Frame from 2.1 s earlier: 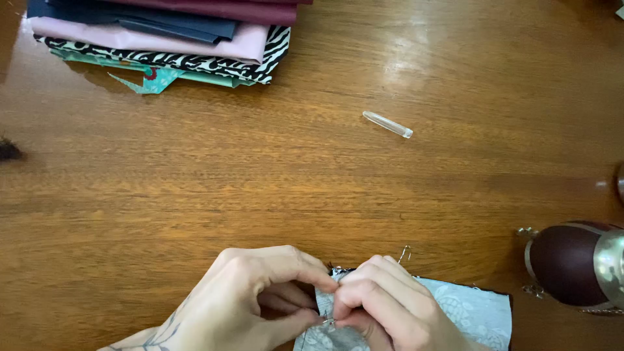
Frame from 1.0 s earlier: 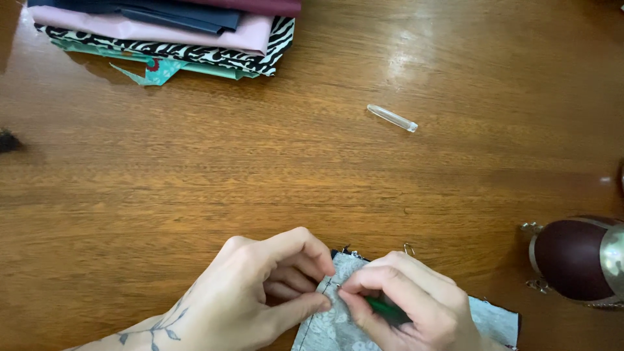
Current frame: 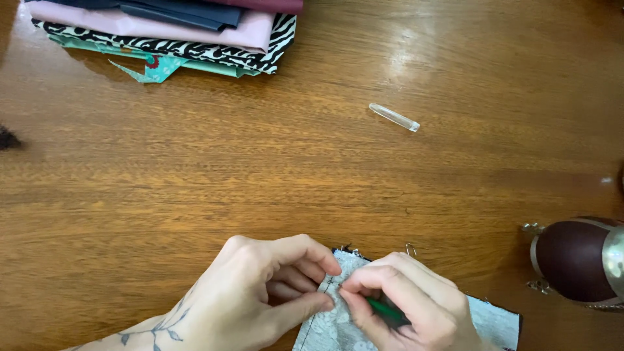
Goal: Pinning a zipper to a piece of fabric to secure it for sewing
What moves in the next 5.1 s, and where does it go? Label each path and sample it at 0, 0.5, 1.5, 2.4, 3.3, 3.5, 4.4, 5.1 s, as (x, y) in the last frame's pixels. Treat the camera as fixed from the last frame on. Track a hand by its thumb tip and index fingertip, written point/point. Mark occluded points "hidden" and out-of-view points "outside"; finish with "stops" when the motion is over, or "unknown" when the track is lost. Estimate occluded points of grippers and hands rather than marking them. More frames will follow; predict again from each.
pale grey patterned fabric with black zipper: (346, 324) (356, 324) (354, 315) (387, 309) (375, 315) (362, 317) (350, 315) (354, 315)
green-handled seam ripper: (382, 309) (384, 299) (386, 278) hidden (386, 295) (357, 286) (391, 311) (389, 316)
left hand: (333, 306)/(337, 283) (332, 303)/(340, 286) (338, 303)/(324, 269) (341, 305)/(329, 268) (340, 301)/(327, 271) (338, 298)/(326, 275) (333, 289)/(325, 279) (334, 287)/(326, 280)
right hand: (345, 285)/(350, 290) (355, 291)/(353, 292) (357, 285)/(346, 257) (399, 225)/(393, 231) (401, 290)/(356, 282) (363, 293)/(352, 276) (355, 292)/(357, 296) (360, 297)/(365, 297)

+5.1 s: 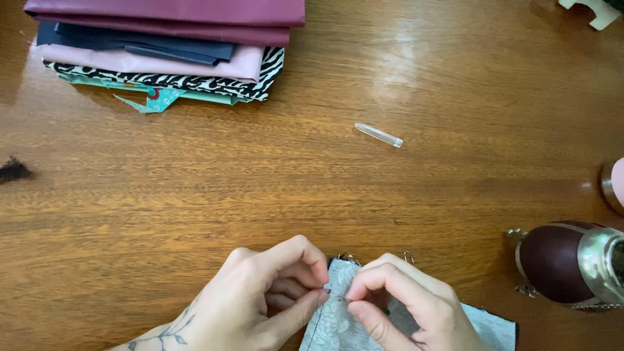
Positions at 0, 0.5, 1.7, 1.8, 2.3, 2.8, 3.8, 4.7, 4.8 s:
pale grey patterned fabric with black zipper: (346, 324) (340, 318) (339, 302) (340, 302) (342, 305) (341, 307) (340, 309) (343, 303) (344, 302)
green-handled seam ripper: (380, 324) (379, 327) (369, 330) (370, 331) (378, 329) (376, 325) (377, 328) (373, 337) (374, 339)
left hand: (327, 298)/(319, 291) (324, 295)/(317, 289) (322, 301)/(305, 291) (321, 302)/(303, 292) (326, 292)/(297, 290) (325, 292)/(299, 293) (324, 293)/(292, 290) (326, 292)/(286, 285) (326, 294)/(285, 284)
right hand: (351, 305)/(356, 306) (346, 306)/(352, 319) (337, 312)/(352, 325) (337, 317)/(353, 324) (347, 303)/(368, 325) (345, 301)/(365, 318) (345, 299)/(367, 321) (336, 319)/(356, 331) (335, 319)/(356, 332)

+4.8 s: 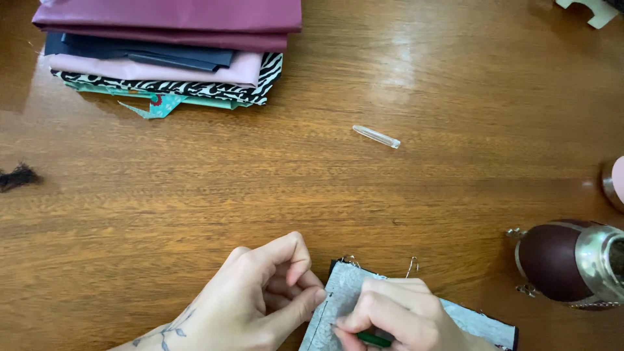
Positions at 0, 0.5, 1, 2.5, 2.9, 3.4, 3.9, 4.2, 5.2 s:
right hand: (334, 319)/(355, 332) (346, 305)/(370, 327) (336, 319)/(351, 327) (341, 304)/(363, 326) (345, 303)/(366, 327) (340, 303)/(365, 327) (343, 313)/(366, 331) stops

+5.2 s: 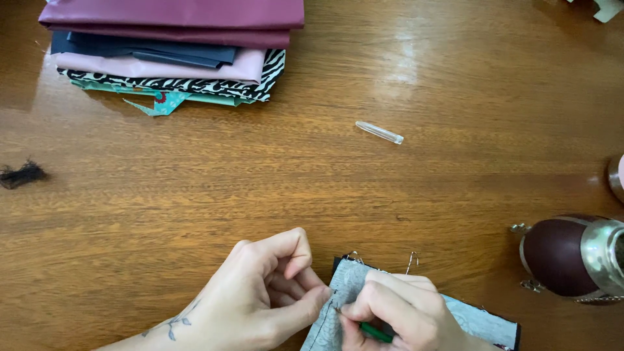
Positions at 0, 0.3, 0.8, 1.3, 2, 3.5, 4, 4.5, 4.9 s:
pale grey patterned fabric with black zipper: (346, 294) (346, 295) (347, 303) (341, 304) (340, 304) (366, 296) (358, 326) (360, 329) (363, 330)
green-handled seam ripper: (374, 331) (372, 331) (376, 339) outside (374, 336) hidden hidden hidden hidden
left hand: (330, 293)/(287, 282) (330, 296)/(287, 281) (332, 304)/(284, 287) (327, 289)/(285, 282) (331, 292)/(290, 281) (328, 287)/(277, 276) (334, 302)/(304, 276) (338, 315)/(320, 279) (337, 316)/(324, 281)
right hand: (343, 305)/(368, 326) (334, 317)/(352, 324) (342, 329)/(355, 341) (341, 342)/outside (340, 306)/(370, 329) (340, 344)/outside (361, 294)/(357, 285) (352, 284)/(348, 269) (355, 271)/(352, 270)

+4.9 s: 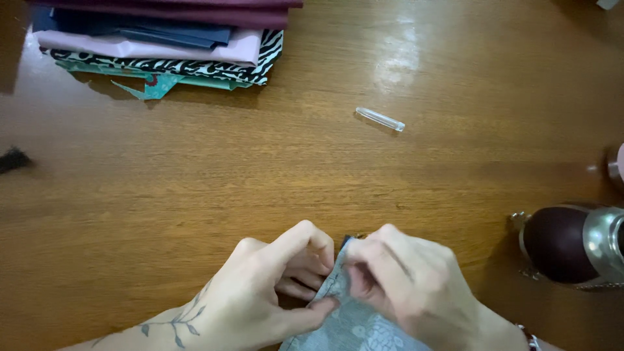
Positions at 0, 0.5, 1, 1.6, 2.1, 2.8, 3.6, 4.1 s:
pale grey patterned fabric with black zipper: (361, 320) (356, 322) (357, 323) (354, 325) (358, 325) (358, 327) (339, 330) (344, 334)
left hand: (335, 306)/(322, 271) (332, 305)/(321, 270) (339, 303)/(321, 269) (337, 301)/(321, 264) (336, 304)/(324, 267) (337, 303)/(325, 264) (314, 263)/(332, 249) (339, 294)/(332, 286)
right hand: (353, 261)/(350, 260) (350, 274)/(342, 262) (358, 282)/(353, 273) (353, 276)/(350, 268) (359, 270)/(357, 259) (363, 268)/(364, 268) (389, 253)/(380, 224) (364, 289)/(387, 304)

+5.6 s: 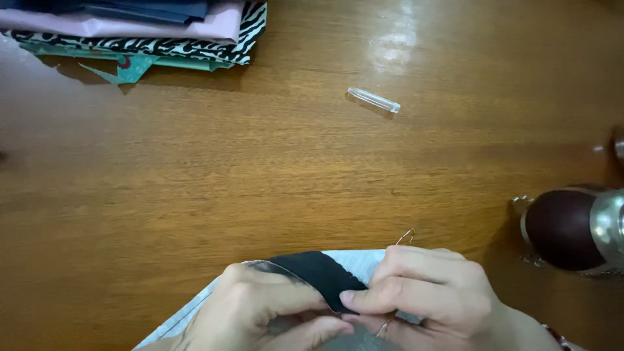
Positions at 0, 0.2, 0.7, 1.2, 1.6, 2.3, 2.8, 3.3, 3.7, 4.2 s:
pale grey patterned fabric with black zipper: (327, 288) (328, 292) (331, 303) (322, 297) (333, 297) (291, 285) (299, 287) (300, 288) (302, 282) (319, 294)
green-handled seam ripper: (384, 328) (393, 330) (407, 306) (420, 282) (408, 303) (388, 340) (385, 312) (398, 284) (388, 343) (436, 248)
left hand: (346, 325)/(338, 320) (340, 318)/(302, 339) (328, 338)/(302, 346) (338, 331)/(291, 288) (298, 316)/(332, 299) (290, 299)/(318, 309) (305, 307)/(319, 314) (310, 292)/(311, 302) (308, 295)/(320, 309) (298, 293)/(321, 305)
right hand: (351, 314)/(350, 301) (359, 324)/(349, 310) (367, 278)/(364, 276) (371, 296)/(368, 279) (364, 328)/(365, 321) (332, 311)/(324, 298) (346, 295)/(352, 300) (361, 272)/(360, 269) (358, 312)/(330, 295) (399, 222)/(399, 227)

